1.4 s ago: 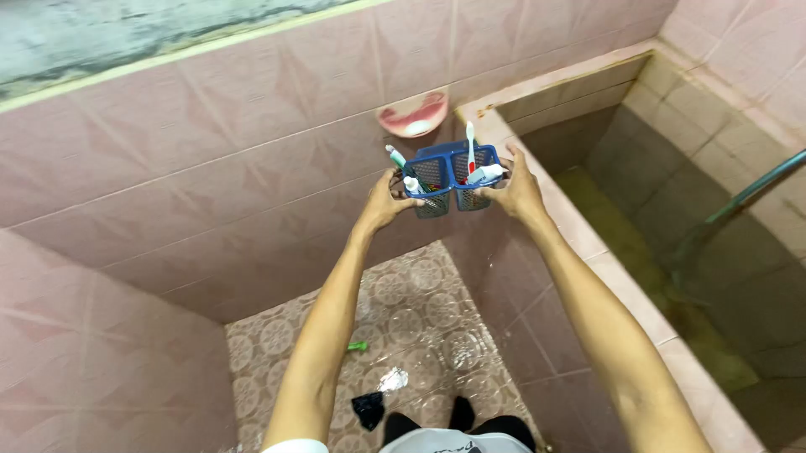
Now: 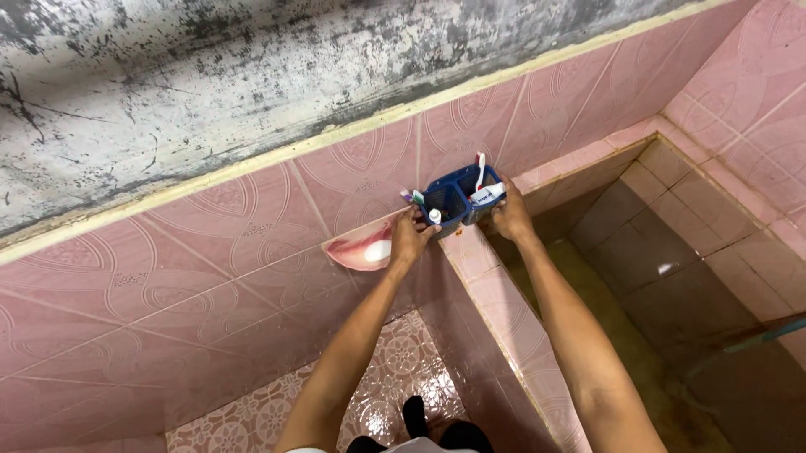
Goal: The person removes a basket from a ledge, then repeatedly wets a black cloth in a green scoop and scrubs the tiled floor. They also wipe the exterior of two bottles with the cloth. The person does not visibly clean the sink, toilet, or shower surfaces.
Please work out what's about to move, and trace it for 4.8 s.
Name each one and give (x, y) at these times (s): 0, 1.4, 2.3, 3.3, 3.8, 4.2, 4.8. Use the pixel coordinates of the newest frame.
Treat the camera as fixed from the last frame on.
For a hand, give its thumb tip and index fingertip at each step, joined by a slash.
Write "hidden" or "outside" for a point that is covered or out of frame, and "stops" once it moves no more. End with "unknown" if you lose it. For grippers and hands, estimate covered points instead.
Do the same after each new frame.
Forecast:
left hand: (441, 228)/(419, 205) (409, 240)/(399, 218) outside outside outside outside outside
right hand: (489, 208)/(496, 173) (489, 220)/(512, 182) (318, 446)/(307, 431) outside outside outside outside

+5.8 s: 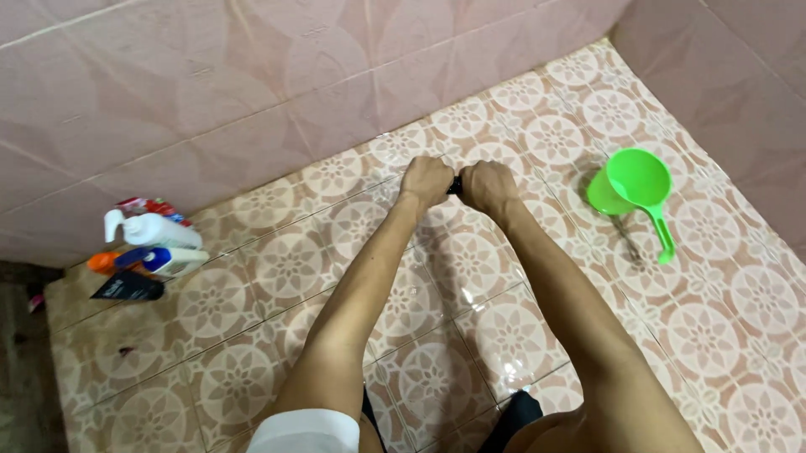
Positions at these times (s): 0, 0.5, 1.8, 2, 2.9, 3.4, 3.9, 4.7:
black cloth: (456, 185) (486, 174) (641, 112) (781, 87) hidden hidden hidden hidden
green water scoop: (632, 182) (632, 182) (688, 170) outside hidden hidden hidden hidden
left hand: (442, 190)/(444, 180) (469, 170)/(470, 171) (640, 130)/(617, 116) (775, 95)/(741, 91) unknown
right hand: (459, 187)/(469, 186) (493, 181)/(497, 176) (721, 201)/(713, 220) outside unknown

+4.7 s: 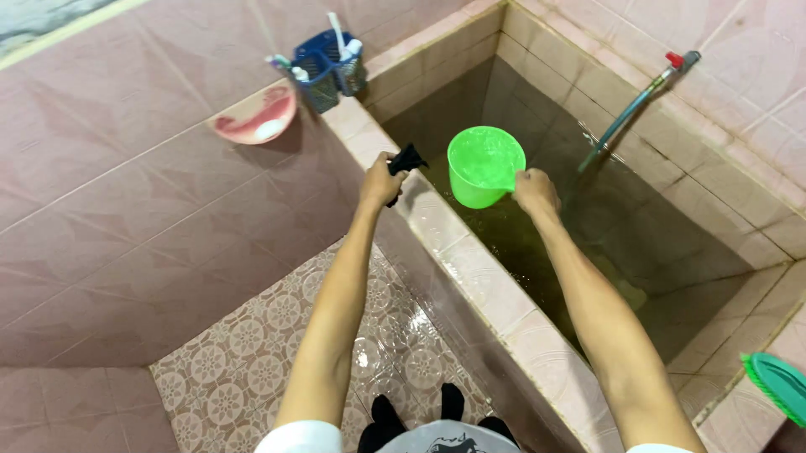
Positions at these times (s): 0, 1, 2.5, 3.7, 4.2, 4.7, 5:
black cloth: (403, 164) (376, 183) (330, 193) (369, 202) (236, 316) (248, 394) (267, 408)
green water scoop: (485, 165) (412, 184) (412, 184) (385, 190) (251, 293) (251, 378) (267, 396)
left hand: (407, 173)/(396, 160) (372, 179)/(378, 163) (335, 208)/(326, 198) (360, 194)/(347, 194) (234, 310)/(222, 313) (243, 396)/(241, 400) (266, 410)/(258, 416)
right hand: (518, 172)/(516, 180) (394, 186)/(387, 163) (355, 184)/(329, 180) (408, 184)/(421, 199) (288, 278)/(300, 276) (271, 361)/(279, 361) (277, 381)/(285, 379)

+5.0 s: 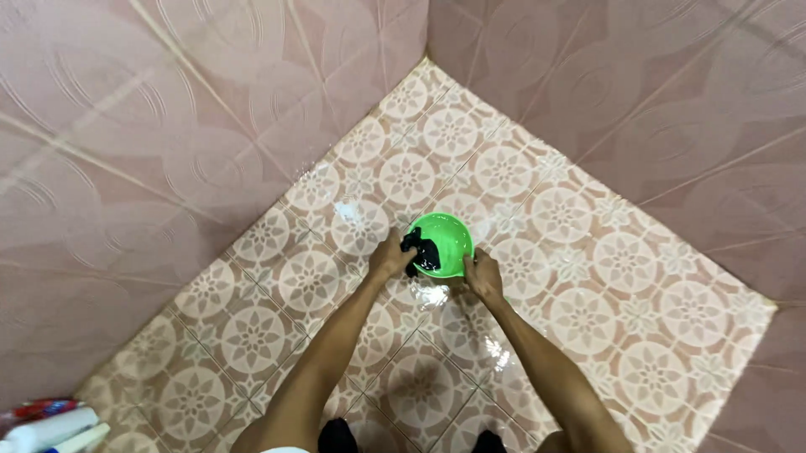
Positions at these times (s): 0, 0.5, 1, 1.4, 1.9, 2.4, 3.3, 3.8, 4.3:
black cloth: (422, 252) (396, 258) (396, 258) (396, 258) (396, 258) (396, 258) (378, 261) (375, 245) (355, 238)
green water scoop: (441, 245) (412, 248) stops
white bottle with blue cap: (76, 442) (76, 442) (76, 442) (76, 442) (49, 450) (107, 393) (338, 257) stops
left hand: (417, 248)/(401, 237) (378, 258)/(363, 249) (207, 334)/(194, 325) outside outside (95, 394)/(70, 390) (332, 250)/(330, 237) (337, 259)/(335, 228) (331, 256)/(334, 230)
right hand: (465, 253)/(465, 261) (438, 232)/(456, 226) (238, 277)/(238, 274) (143, 369)/(141, 369) (93, 441)/(74, 434) (114, 390)/(109, 381) (383, 242)/(383, 234) (380, 238)/(388, 229) (361, 233)/(362, 217)

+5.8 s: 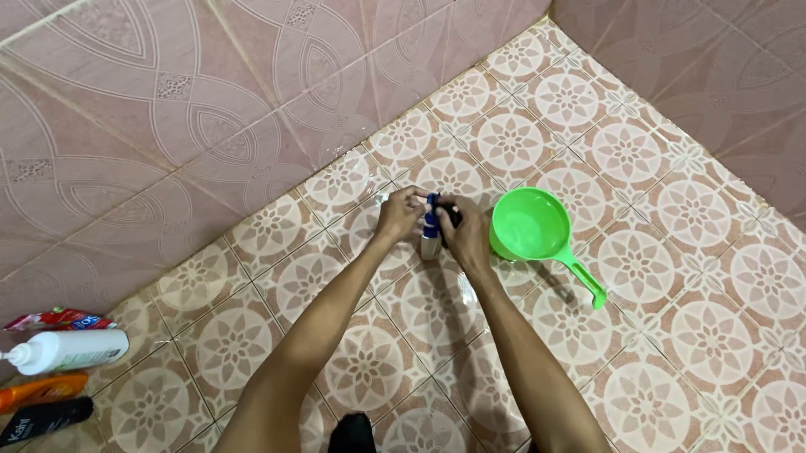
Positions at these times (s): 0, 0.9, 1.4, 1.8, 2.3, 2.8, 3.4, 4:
black cloth: (450, 219) (446, 225) (445, 218) (441, 235) (450, 224) (446, 227) (444, 230) (437, 232)
right hand: (439, 211)/(438, 200) (438, 214)/(440, 207) (438, 208)/(439, 202) (435, 227)/(438, 219) (449, 210)/(450, 204) (444, 209)/(444, 201) (437, 219)/(437, 209) (433, 220)/(437, 209)

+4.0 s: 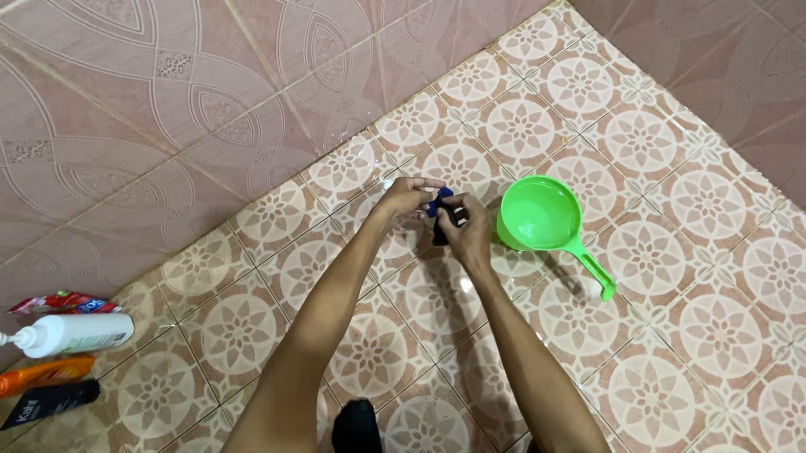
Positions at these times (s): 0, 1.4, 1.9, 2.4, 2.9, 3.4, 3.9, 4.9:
black cloth: (446, 223) (458, 212) (453, 211) (453, 218) (455, 224) (450, 222) (455, 219) (453, 212)
left hand: (434, 196)/(443, 184) (440, 197)/(447, 182) (439, 199)/(443, 185) (443, 213)/(447, 185) (433, 215)/(437, 190) stops
right hand: (441, 210)/(445, 199) (453, 200)/(454, 185) (449, 198)/(450, 185) (451, 206)/(453, 194) (450, 212)/(450, 198) (457, 205)/(458, 194) (457, 200)/(453, 191) (454, 195)/(451, 188)

